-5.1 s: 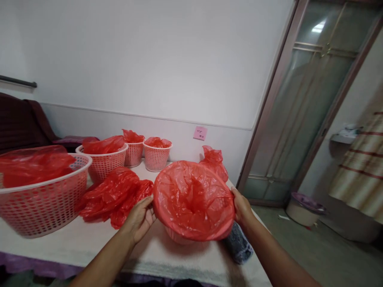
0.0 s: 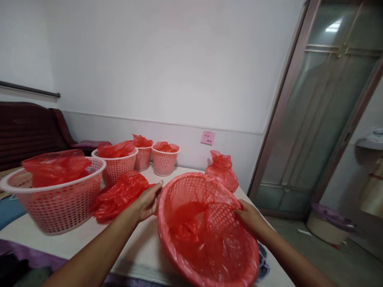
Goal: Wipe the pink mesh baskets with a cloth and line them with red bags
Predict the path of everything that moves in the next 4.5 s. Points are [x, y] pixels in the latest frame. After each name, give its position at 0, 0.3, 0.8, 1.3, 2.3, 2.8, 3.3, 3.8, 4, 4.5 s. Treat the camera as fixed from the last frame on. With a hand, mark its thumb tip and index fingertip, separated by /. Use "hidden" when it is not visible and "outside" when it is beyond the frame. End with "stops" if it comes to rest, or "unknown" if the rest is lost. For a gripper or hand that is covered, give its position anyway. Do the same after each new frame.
pink mesh basket: [207, 230] [204, 230] [203, 227] [202, 227] [189, 222] [200, 225] [199, 221] [199, 224] stops
red plastic liner bag: [206, 230] [207, 227] [206, 223] [206, 221] [190, 207] [202, 213] stops
left hand: [165, 183]/[168, 189] [168, 188]/[168, 191] [165, 187]/[165, 195] [163, 193]/[166, 198] [155, 197]/[157, 193] [173, 221]/[173, 214] [194, 237]/[192, 235] [180, 235]/[180, 240] [164, 214]/[170, 216] [163, 217]/[162, 215]
right hand: [235, 211]/[229, 208] [234, 210]/[227, 208] [232, 210]/[227, 208] [230, 210]/[226, 207] [228, 213]/[230, 215] [248, 213]/[246, 217] [236, 230]/[237, 231] [235, 232]/[238, 229] stops

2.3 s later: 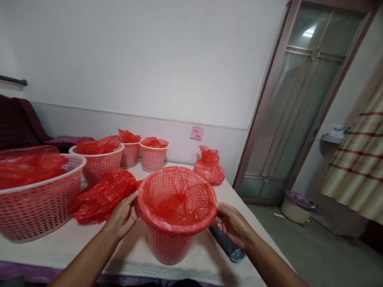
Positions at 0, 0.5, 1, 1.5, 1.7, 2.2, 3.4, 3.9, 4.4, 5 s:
pink mesh basket: [175, 215] [186, 218] [185, 213] [185, 216] [183, 218] [184, 217] [187, 225] [186, 225] [184, 224] [183, 222]
red plastic liner bag: [177, 201] [188, 206] [187, 207] [187, 206] [187, 206] [187, 206] [190, 218] [189, 218] [184, 220] [185, 211]
left hand: [140, 194]/[143, 190] [159, 216]/[159, 209] [179, 230]/[178, 228] [166, 229]/[166, 234] [149, 210]/[156, 212] [149, 213]/[148, 211] [140, 205]/[140, 204] [142, 204]/[145, 201] [146, 183]/[149, 186] [144, 201]/[148, 200]
right hand: [213, 204]/[215, 206] [230, 203]/[229, 206] [219, 219]/[220, 220] [218, 221]/[221, 218] [217, 221]/[220, 219] [217, 222]/[220, 219] [227, 228]/[225, 227] unknown

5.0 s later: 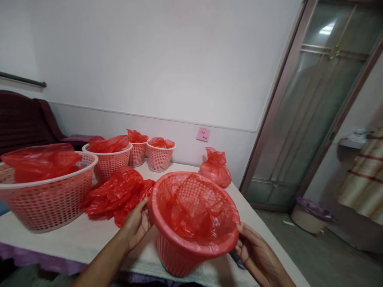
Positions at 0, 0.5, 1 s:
pink mesh basket: [191, 223] [190, 225] [194, 231]
red plastic liner bag: [194, 212] [190, 223] [199, 232]
left hand: [153, 200]/[157, 199] [150, 196]/[147, 188] [188, 204]/[185, 196]
right hand: [234, 225]/[234, 223] [234, 233]/[232, 234] [244, 252]/[236, 250]

